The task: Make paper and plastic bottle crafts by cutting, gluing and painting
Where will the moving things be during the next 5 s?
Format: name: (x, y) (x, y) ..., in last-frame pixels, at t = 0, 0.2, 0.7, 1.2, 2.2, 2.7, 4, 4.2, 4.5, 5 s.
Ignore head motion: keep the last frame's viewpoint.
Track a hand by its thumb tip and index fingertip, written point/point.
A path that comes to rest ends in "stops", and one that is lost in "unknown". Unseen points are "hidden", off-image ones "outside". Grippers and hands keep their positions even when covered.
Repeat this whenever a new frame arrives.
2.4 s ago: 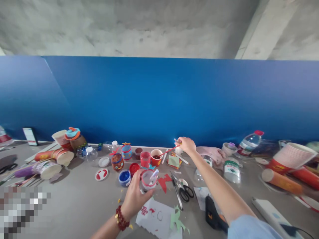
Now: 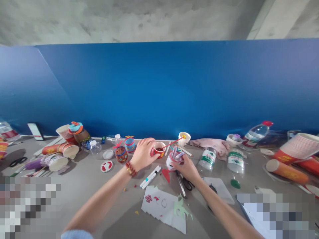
white cat-face pen holder: (174, 161) (174, 160) (168, 157) (164, 153) stops
bunch of pens: (176, 153) (176, 152) (171, 150) (165, 147) stops
orange paper cup with red paintbrush: (159, 149) (159, 151) (153, 144) stops
pair of white markers: (151, 177) (151, 177) (151, 177) (151, 177) (151, 177) (151, 177) (154, 174) (154, 174) (162, 178) (174, 144)
white paper sheet with red designs: (164, 208) (164, 208) (164, 208) (164, 208) (164, 208) (164, 208) (156, 203) (158, 202) (161, 203) (161, 203)
left hand: (158, 154)/(158, 145) (164, 156)/(163, 146) (157, 142)/(156, 139) (157, 141)/(156, 139) (151, 197)/(154, 199) (142, 199)/(147, 198) (148, 183)/(150, 176) (146, 179)/(149, 176) (158, 186)/(159, 184) (161, 190)/(159, 195)
right hand: (173, 162)/(177, 158) (174, 161)/(178, 158) (167, 157)/(171, 153) (162, 154)/(165, 149) (181, 181)/(176, 172) (179, 181)/(174, 173) (163, 224)/(160, 194) (164, 215)/(163, 193) (170, 184)/(166, 179) (176, 142)/(176, 147)

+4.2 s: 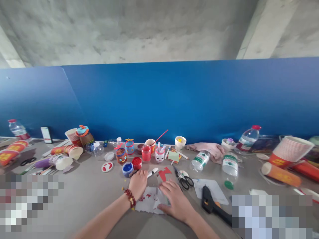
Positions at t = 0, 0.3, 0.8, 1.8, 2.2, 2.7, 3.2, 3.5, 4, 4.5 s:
pair of white markers: (151, 173) (158, 175) (168, 144) (159, 147) stops
white paper sheet with red designs: (154, 200) (157, 201) (157, 201) (157, 201) (159, 200) (155, 192) (152, 190) (153, 188) (156, 189) (156, 189)
clear pen with black grip: (180, 185) (180, 185) (180, 185) hidden hidden hidden hidden hidden hidden (172, 175)
black pen cap: hidden hidden hidden hidden hidden hidden (136, 171) (140, 172) (146, 173) (150, 175)
left hand: (143, 178)/(147, 176) (154, 183)/(155, 182) (156, 186)/(154, 191) (144, 170)/(145, 174) (152, 216)/(158, 192) (149, 204)/(152, 190) (132, 180)/(134, 175) (133, 177)/(136, 176) (141, 177)/(140, 176) (147, 179)/(146, 178)
right hand: (158, 208)/(158, 190) (164, 178)/(161, 176) (169, 142)/(170, 146) (167, 170)/(166, 170) (172, 195)/(167, 191) (164, 197)/(161, 190) (163, 195)/(164, 194) (165, 194)/(167, 196) (180, 180)/(180, 180) (177, 180)/(177, 182)

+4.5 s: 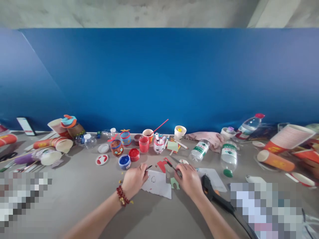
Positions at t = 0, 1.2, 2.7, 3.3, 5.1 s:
clear pen with black grip: (172, 167) (164, 178) (144, 162) stops
black pen cap: (149, 167) (157, 176) (136, 168) stops
small clear plastic bottle: (90, 142) (90, 142) (90, 142) (90, 142) (154, 188)
white bottle cap: (87, 136) (87, 136) (87, 136) (87, 136) (153, 167)
left hand: (146, 171)/(145, 170) (151, 177)/(155, 176) (147, 193)/(150, 181) (148, 192)/(152, 180) (155, 171)/(156, 162)
right hand: (177, 172)/(177, 173) (169, 179)/(168, 182) (165, 192)/(163, 184) (171, 186)/(168, 188) (158, 193)/(156, 173)

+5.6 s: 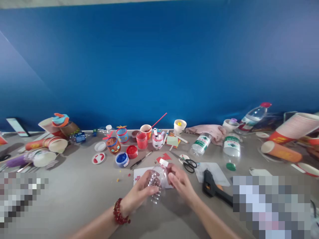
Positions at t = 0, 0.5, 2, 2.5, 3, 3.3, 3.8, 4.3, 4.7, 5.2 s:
small clear plastic bottle: (157, 183) (158, 188) (155, 189) (153, 184) (150, 180) (147, 178) (142, 174) stops
white bottle cap: (164, 163) (170, 177) (186, 158) hidden hidden hidden hidden hidden hidden hidden
black-handled scissors: (186, 163) (186, 163) (186, 163) (185, 162) (188, 163) (190, 160) (178, 177) (171, 180) (171, 182) (172, 183)
left hand: (160, 187)/(160, 176) (164, 205)/(158, 176) (157, 193)/(162, 175) (153, 183)/(159, 175) (149, 181)/(156, 173) (145, 177)/(153, 165) (142, 171)/(148, 166) (139, 173)/(144, 166) stops
right hand: (166, 173)/(164, 172) (167, 171)/(178, 180) (182, 153)/(183, 152) (188, 163)/(188, 163) (194, 165)/(192, 164) (191, 163)/(189, 160) (174, 183)/(179, 181) (174, 191)/(177, 185) (174, 196)/(179, 185) (175, 197)/(181, 186)

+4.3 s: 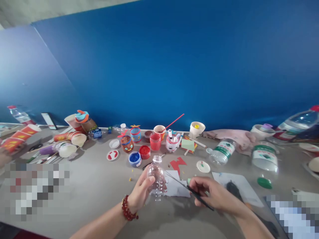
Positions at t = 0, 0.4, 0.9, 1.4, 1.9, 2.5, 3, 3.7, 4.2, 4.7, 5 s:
left hand: (155, 176)/(160, 169) (155, 177)/(160, 171) (155, 178)/(160, 172) (155, 178)/(161, 174) (155, 179)/(162, 174) (155, 177)/(161, 175) (152, 175)/(160, 174) (155, 177)/(159, 171) (156, 181)/(161, 173) stops
right hand: (193, 203)/(197, 196) (194, 208)/(200, 197) (196, 209)/(202, 199) (196, 208)/(202, 199) (194, 209)/(201, 199) (193, 208)/(200, 199) (193, 208)/(201, 199) (193, 206)/(200, 197) (192, 208)/(200, 197) stops

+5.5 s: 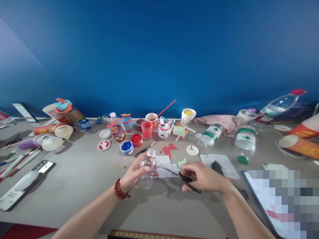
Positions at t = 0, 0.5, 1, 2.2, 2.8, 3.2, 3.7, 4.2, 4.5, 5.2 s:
small clear plastic bottle: (148, 169) (149, 170) (149, 171) (149, 171) (148, 171) (148, 172) (148, 172) (148, 173) (149, 173) (146, 177)
left hand: (150, 168)/(153, 156) (150, 168)/(154, 158) (150, 170)/(154, 158) (149, 170)/(155, 159) (148, 171)/(153, 159) (149, 172)/(154, 158) (148, 172)/(155, 161) (149, 176)/(154, 160) (150, 176)/(155, 160) (145, 175)/(155, 164)
right hand: (182, 190)/(191, 180) (183, 192)/(192, 181) (183, 191)/(194, 180) (184, 195)/(194, 181) (184, 194)/(194, 180) (184, 195)/(195, 181) (185, 194)/(197, 182) (183, 198)/(197, 183) (184, 196)/(199, 181) (182, 186)/(196, 181)

